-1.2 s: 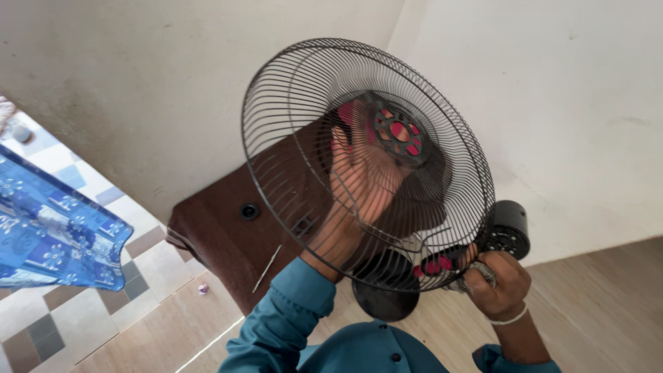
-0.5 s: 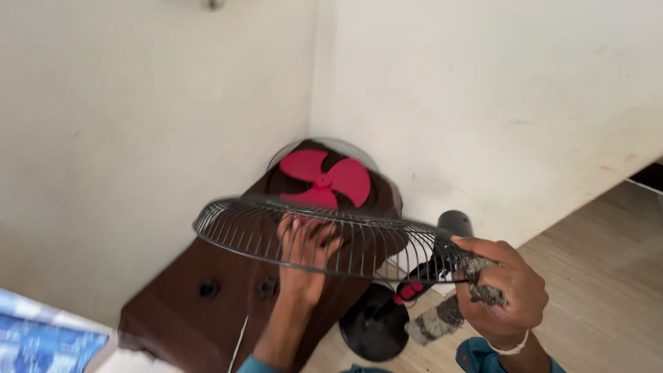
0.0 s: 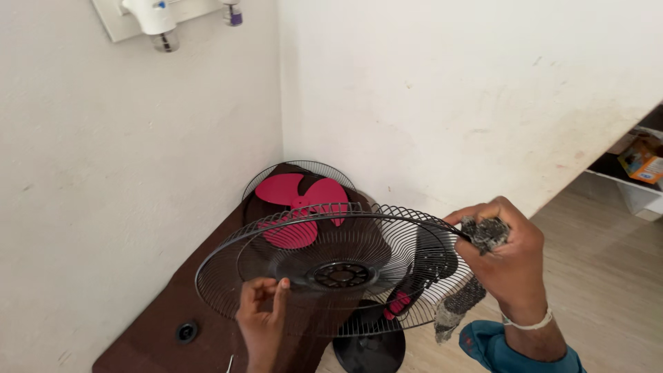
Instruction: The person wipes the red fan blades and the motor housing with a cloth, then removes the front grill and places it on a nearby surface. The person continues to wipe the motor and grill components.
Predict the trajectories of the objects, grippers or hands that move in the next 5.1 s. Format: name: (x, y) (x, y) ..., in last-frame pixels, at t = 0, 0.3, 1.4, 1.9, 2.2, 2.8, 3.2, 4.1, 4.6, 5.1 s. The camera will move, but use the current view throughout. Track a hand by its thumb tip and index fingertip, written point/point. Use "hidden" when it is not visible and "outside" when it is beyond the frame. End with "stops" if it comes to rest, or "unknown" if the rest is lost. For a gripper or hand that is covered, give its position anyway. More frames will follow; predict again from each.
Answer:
black wire fan grill with round hub: (341, 275) (342, 278) (342, 316) (329, 314) (332, 308) (325, 322) (310, 319) (285, 305) (289, 289) (306, 229)
grey patterned cloth: (479, 249) (483, 234) (442, 272) (433, 245) (423, 263) (409, 316) (422, 284) (379, 359) (375, 360) (373, 323)
left hand: (284, 282)/(274, 284) (274, 284)/(259, 285) (326, 262)/(314, 248) (271, 253)/(281, 244) (232, 241)/(238, 239) (248, 246)/(254, 237) (225, 256)/(229, 248) (191, 263)/(187, 262) (209, 328)/(181, 308) (249, 308)/(240, 281)
right hand: (458, 236)/(472, 229) (460, 226)/(474, 216) (419, 263)/(425, 248) (413, 250)/(421, 241) (401, 231)/(394, 237) (355, 267)/(344, 274) (390, 237)/(384, 245) (361, 324)/(358, 342) (361, 331)/(362, 339) (372, 299)/(367, 293)

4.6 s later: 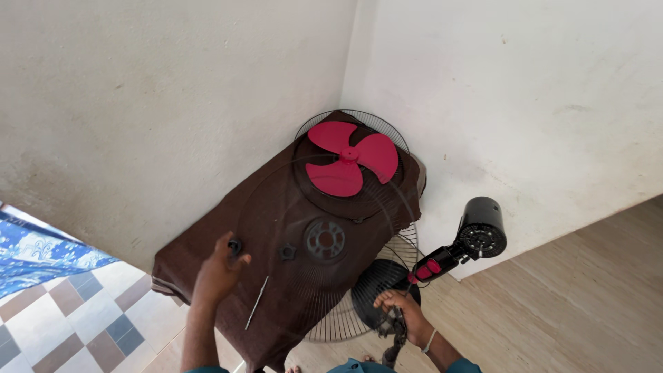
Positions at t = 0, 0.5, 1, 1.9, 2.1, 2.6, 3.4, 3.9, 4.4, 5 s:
black wire fan grill with round hub: (325, 240) (355, 187) (308, 213) (324, 230) (322, 230) (342, 187) (354, 146) stops
grey patterned cloth: (395, 327) (402, 294) (399, 303) (393, 320) (396, 315) (407, 255) (410, 209) (403, 205) stops
left hand: (249, 257)/(227, 232) (291, 249)/(285, 222) (276, 213)/(313, 192) (263, 203)/(275, 196) (260, 213)/(274, 210) (273, 218)/(288, 224) (310, 174)/(290, 167) (314, 163)/(298, 158) (317, 158)/(291, 159) (307, 161)/(285, 163)
right hand: (387, 298)/(386, 305) (408, 272)/(403, 265) (365, 319)/(370, 288) (422, 294)/(420, 291) (423, 293)/(417, 289) (434, 230)/(439, 229) (401, 174)/(406, 180) (393, 172)/(406, 182) (390, 170)/(411, 174) (406, 175)/(416, 175)

